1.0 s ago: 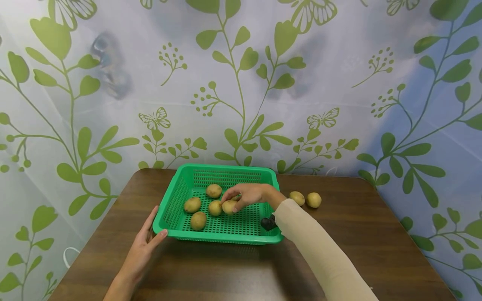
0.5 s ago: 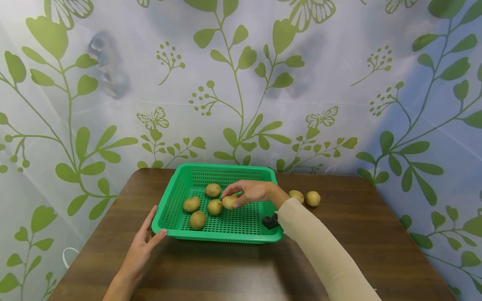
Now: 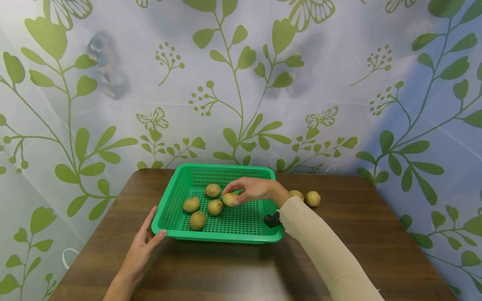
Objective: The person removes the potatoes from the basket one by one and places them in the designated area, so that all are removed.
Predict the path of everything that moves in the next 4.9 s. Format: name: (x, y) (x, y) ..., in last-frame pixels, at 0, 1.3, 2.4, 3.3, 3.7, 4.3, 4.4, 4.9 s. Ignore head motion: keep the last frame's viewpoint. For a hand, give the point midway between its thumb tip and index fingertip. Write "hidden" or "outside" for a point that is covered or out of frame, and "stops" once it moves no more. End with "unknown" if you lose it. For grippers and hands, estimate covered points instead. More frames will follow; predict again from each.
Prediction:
oval yellow potato: (230, 199) (237, 190) (253, 183) (267, 181) (275, 181) (288, 181) (290, 182) (298, 185)
right hand: (231, 201) (237, 190) (254, 184) (269, 181) (277, 180) (289, 181) (292, 181) (299, 185)

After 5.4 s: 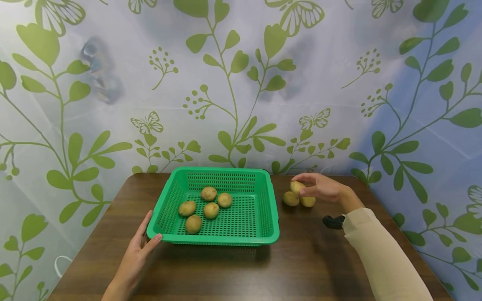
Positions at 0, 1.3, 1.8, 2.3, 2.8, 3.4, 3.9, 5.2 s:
oval yellow potato: (297, 187) (318, 188) (324, 195) (324, 200) stops
right hand: (300, 188) (320, 187) (326, 195) (325, 199) (323, 199) (326, 197) (329, 194) (305, 184)

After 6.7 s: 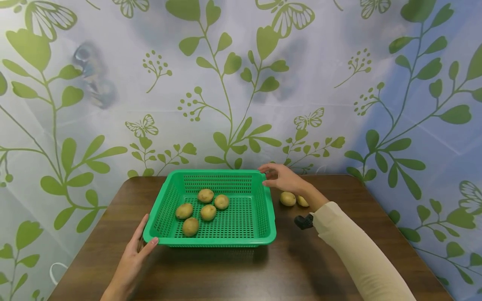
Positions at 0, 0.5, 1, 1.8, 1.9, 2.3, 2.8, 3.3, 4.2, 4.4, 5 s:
round yellow potato: (221, 201) (221, 201) (221, 201) (221, 201) (221, 201) (222, 202) (218, 199) (215, 200) (214, 190) (214, 189) (223, 189)
right hand: (264, 176) (243, 175) (225, 180) (219, 200) (220, 201) (222, 204) (218, 199) (214, 202) (213, 190) (214, 189) (223, 190)

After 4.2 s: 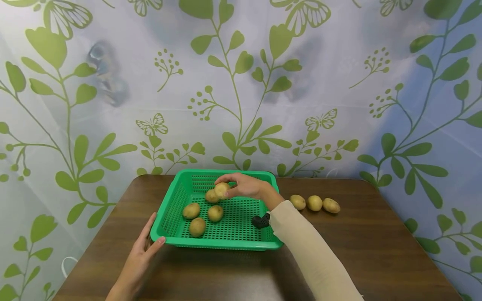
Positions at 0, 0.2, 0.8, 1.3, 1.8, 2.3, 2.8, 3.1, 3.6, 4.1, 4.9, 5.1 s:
round yellow potato: (222, 191) (223, 190) (232, 190) (238, 190) (248, 190) (258, 189) (269, 186) (278, 187) (289, 186) (303, 186) (329, 189) (334, 190)
right hand: (221, 191) (223, 190) (231, 191) (237, 191) (247, 190) (257, 188) (268, 186) (277, 185) (288, 185) (303, 185) (329, 186) (335, 187)

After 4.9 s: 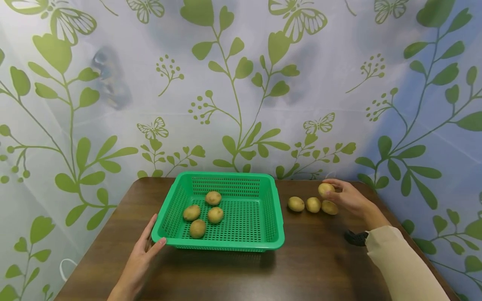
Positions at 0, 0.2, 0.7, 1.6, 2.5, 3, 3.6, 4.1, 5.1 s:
round yellow potato: (326, 191) (332, 192) (344, 200) (346, 208) stops
right hand: (327, 188) (333, 189) (345, 198) (349, 207) (350, 203) (342, 194) (326, 191) (307, 189) (276, 182)

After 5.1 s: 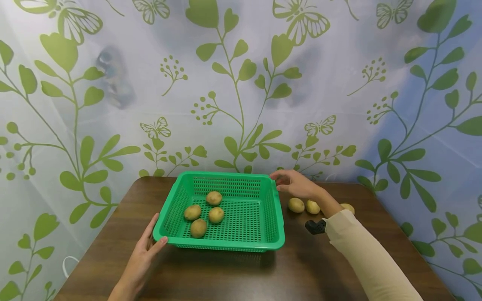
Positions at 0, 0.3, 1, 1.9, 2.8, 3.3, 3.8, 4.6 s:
round yellow potato: (216, 215) (216, 215) (216, 215) (216, 215) (216, 213) (216, 214) (214, 209) (213, 205)
right hand: (277, 183) (264, 182) (234, 187) (215, 199) (215, 216) (214, 217) (213, 213) (211, 208)

